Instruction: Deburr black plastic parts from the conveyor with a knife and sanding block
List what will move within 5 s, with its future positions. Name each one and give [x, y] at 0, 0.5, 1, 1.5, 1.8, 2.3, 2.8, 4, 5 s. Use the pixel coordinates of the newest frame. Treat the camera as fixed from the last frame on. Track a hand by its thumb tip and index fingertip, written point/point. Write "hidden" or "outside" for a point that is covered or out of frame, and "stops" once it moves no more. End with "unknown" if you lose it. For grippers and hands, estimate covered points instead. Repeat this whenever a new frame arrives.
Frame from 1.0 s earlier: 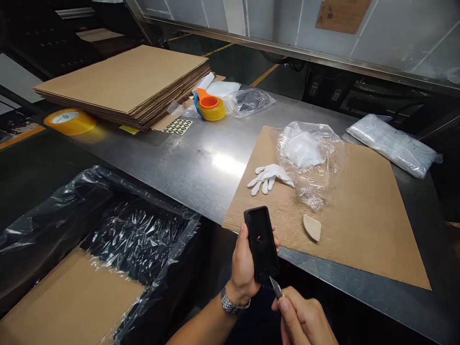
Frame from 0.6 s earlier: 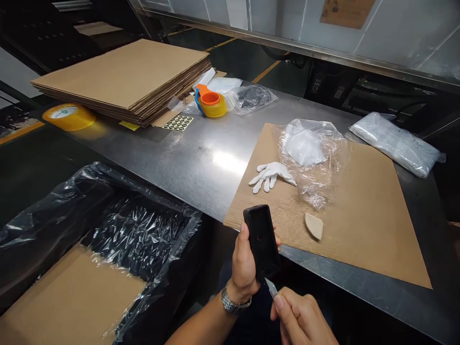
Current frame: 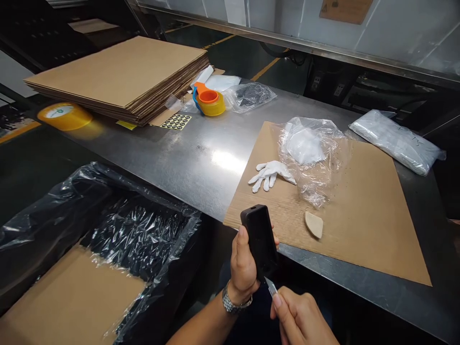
black plastic shell: [260, 241] [257, 241] [244, 244] [240, 247] [241, 249] [246, 242] [258, 244] [264, 247] [268, 244]
cream-handled knife: [278, 307] [278, 307] [277, 303] [275, 302] [275, 302] [287, 290] [298, 291] [304, 289] [292, 332]
left hand: [241, 226]/[268, 222] [237, 229]/[263, 222] [220, 242]/[249, 224] [215, 249]/[244, 228] [215, 253]/[238, 227] [224, 235]/[252, 225] [244, 222]/[270, 227] [252, 223]/[276, 230] [253, 222]/[280, 229]
right hand: [269, 293]/[272, 327] [268, 290]/[267, 325] [278, 302]/[275, 283] [279, 297]/[274, 283] [281, 298]/[274, 286] [288, 291]/[285, 271] [297, 295]/[292, 274] [306, 292]/[301, 291] [288, 308]/[287, 341]

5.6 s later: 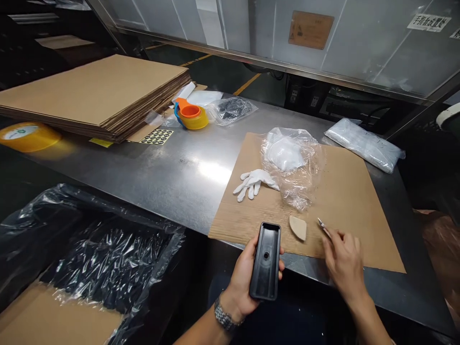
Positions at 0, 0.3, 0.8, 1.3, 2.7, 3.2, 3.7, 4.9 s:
black plastic shell: [266, 261] [267, 257] [267, 265] [274, 272] [262, 276] [260, 262] [257, 247] [284, 268]
left hand: [261, 234]/[281, 244] [260, 235]/[279, 243] [263, 238]/[282, 253] [271, 247]/[281, 261] [261, 249]/[274, 259] unknown
right hand: [324, 242]/[323, 232] [282, 300]/[274, 291] [282, 292]/[277, 281] [260, 317]/[262, 294] [277, 263]/[274, 242] [237, 164]/[238, 150] [269, 249]/[271, 219] [299, 252]/[287, 239]

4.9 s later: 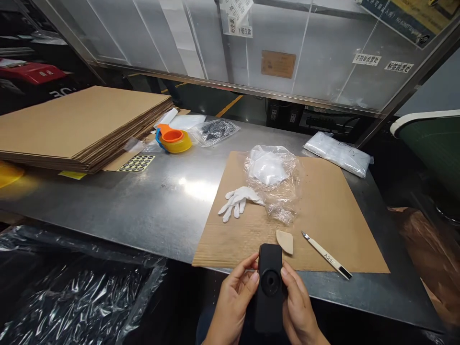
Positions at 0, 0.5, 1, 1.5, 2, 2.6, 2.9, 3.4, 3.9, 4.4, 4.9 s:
black plastic shell: [270, 288] [262, 268] [261, 244] [263, 241] [263, 244] stops
small clear plastic bag: hidden hidden hidden hidden [269, 177] [272, 172] [264, 203] [246, 232] [246, 248] [249, 250] [237, 238]
left hand: [259, 272]/[260, 255] [270, 275]/[266, 251] [259, 236]/[257, 223] [254, 241]/[252, 228] [253, 240]/[254, 231] [243, 237]/[244, 229] [241, 211]/[234, 191] [240, 223]/[246, 235] [229, 236]/[233, 228] [241, 248]/[237, 266] [226, 234]/[230, 230]
right hand: [283, 268]/[273, 256] [269, 265]/[263, 252] [277, 180]/[275, 180] [268, 176]/[269, 173] [268, 179]/[268, 176] [275, 165]/[276, 170] [268, 196]/[266, 204] [251, 235]/[254, 235] [251, 239]/[262, 245] [252, 243]/[263, 248] [266, 248]/[271, 252]

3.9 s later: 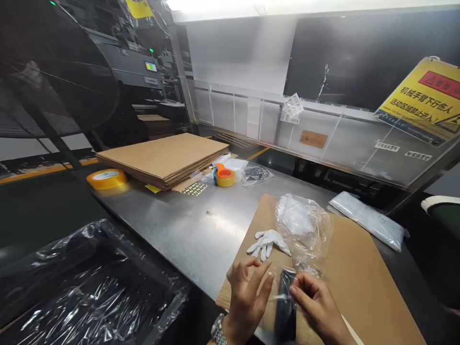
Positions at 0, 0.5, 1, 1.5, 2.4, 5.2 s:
black plastic shell: [286, 307] [286, 307] [287, 303] [272, 344] [275, 313] hidden
small clear plastic bag: [282, 295] [281, 300] [265, 284] [268, 293] [273, 311] hidden
left hand: [269, 276]/[271, 270] [273, 296]/[267, 317] [256, 276]/[259, 273] [262, 290]/[265, 292] [285, 339]/[291, 340] unknown
right hand: [289, 286]/[295, 298] [286, 292]/[295, 302] [292, 307]/[296, 315] [284, 344]/outside [291, 330]/[285, 318] outside

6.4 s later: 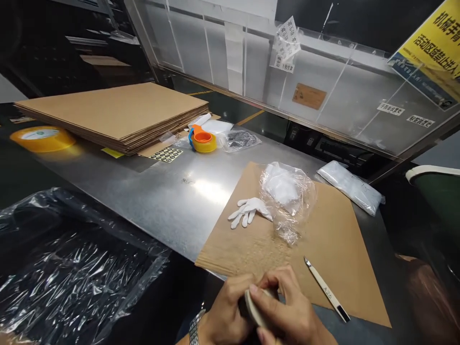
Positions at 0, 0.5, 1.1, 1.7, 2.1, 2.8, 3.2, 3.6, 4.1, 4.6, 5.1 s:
black plastic shell: [250, 309] [260, 317] [245, 310] [246, 323] [248, 331] [239, 300] [247, 310] [247, 324] [247, 330] [249, 326] [231, 278]
beige wedge sanding block: [257, 310] [272, 293] [277, 286] [262, 293] [265, 284] outside [281, 261] [284, 258] stops
left hand: [263, 307]/[268, 311] [254, 343]/[278, 295] [245, 267]/[270, 291] [244, 274]/[264, 269] [247, 276]/[265, 271] [241, 266]/[253, 284] [256, 291]/[256, 268] [258, 322]/[267, 302] [260, 337]/[265, 332] [262, 314]/[265, 307] [223, 255]/[243, 263]
right hand: [270, 327]/[257, 291] [274, 311]/[266, 275] [280, 307]/[276, 280] [267, 311]/[254, 288] [265, 302]/[256, 279] outside/[234, 337] [281, 266]/[281, 250] [268, 302]/[263, 293] [268, 315]/[265, 313] [278, 290]/[281, 303] [318, 278]/[318, 282]

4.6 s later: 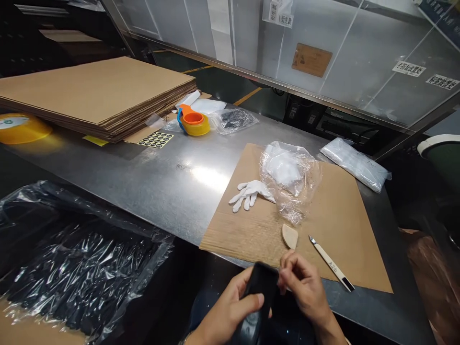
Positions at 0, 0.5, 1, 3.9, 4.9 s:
black plastic shell: [257, 303] [235, 259] [230, 259] [214, 265] [225, 266]
cream-handled knife: [331, 264] [331, 259] [256, 325] [241, 319] [261, 312]
left hand: [269, 291]/[272, 285] [226, 238]/[247, 244] [215, 240]/[241, 243] [190, 258]/[195, 234] [213, 245]/[237, 249]
right hand: [285, 268]/[288, 279] [324, 253]/[324, 256] [244, 323]/outside [254, 319]/[246, 303] [262, 315]/[260, 294]

